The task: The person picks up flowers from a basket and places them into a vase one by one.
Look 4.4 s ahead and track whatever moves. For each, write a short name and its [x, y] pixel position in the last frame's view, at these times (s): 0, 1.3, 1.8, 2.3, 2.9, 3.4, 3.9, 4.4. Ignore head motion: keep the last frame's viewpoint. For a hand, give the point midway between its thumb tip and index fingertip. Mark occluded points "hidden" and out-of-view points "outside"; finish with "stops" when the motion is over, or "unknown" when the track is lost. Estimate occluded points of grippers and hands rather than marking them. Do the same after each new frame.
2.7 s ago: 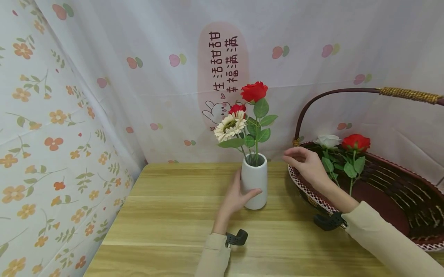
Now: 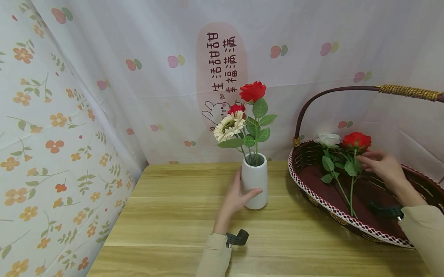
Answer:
red rose: [354, 161] hidden hidden [355, 157] [359, 150] [363, 139] [360, 131] [350, 131]

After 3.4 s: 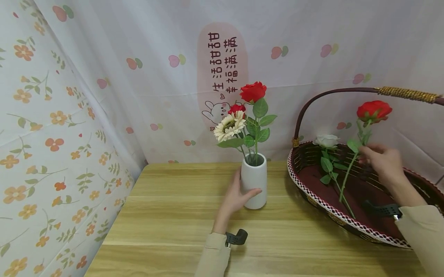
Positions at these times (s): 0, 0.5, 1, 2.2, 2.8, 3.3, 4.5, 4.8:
red rose: [362, 140] [359, 132] [349, 132] [326, 136] [308, 125] [312, 107] [305, 100] [294, 106]
right hand: [363, 148] [359, 142] [348, 143] [324, 149] [307, 141] [307, 126] [296, 117] [288, 123]

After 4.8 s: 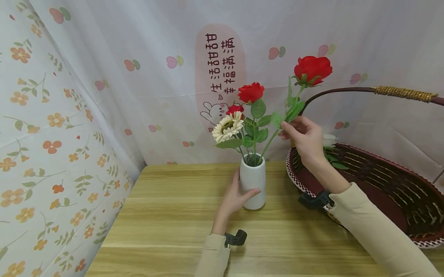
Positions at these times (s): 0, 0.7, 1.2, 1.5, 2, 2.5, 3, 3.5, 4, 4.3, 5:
red rose: [292, 106] [282, 114] [276, 121] [273, 122] [270, 127] [266, 129] [263, 131] [262, 132] [261, 135] stops
right hand: [286, 123] [278, 132] [273, 139] [270, 141] [268, 146] [266, 149] [263, 152] [262, 153] [261, 155] [261, 156] [266, 154]

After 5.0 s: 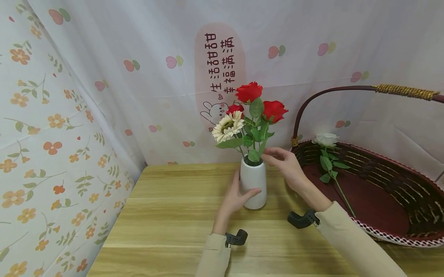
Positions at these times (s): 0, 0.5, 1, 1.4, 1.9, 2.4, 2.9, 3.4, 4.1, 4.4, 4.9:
right hand: [266, 154] [271, 155] [283, 158] [293, 157] [307, 151] [320, 148] [335, 148] [337, 155] [335, 163] [337, 167] [337, 172]

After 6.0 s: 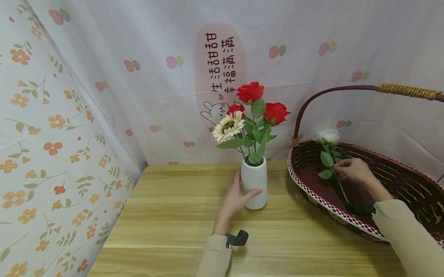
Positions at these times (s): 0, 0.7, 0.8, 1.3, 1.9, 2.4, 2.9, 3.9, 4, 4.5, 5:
white rose: [330, 156] [340, 148] [343, 145] [359, 134] [373, 127] [371, 125] [360, 127] [337, 132] [335, 132] [322, 129] [322, 117]
right hand: [339, 169] [345, 159] [347, 155] [357, 145] [369, 136] [365, 133] [352, 137] [328, 145] [326, 146] [315, 146] [314, 132]

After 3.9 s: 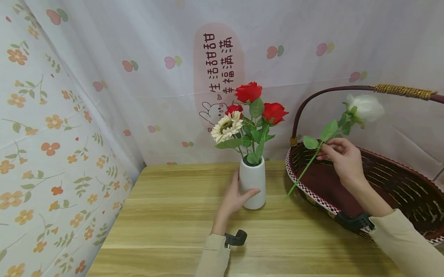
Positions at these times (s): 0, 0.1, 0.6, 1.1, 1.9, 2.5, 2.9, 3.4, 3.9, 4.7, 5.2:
white rose: [334, 132] [333, 132] [319, 129] [319, 117] [331, 101] [317, 104] [301, 112] [291, 118] [284, 125] [276, 130] [274, 133]
right hand: [326, 145] [324, 145] [313, 145] [311, 132] [318, 112] [306, 117] [291, 126] [281, 135] [276, 142] [270, 149] [268, 152]

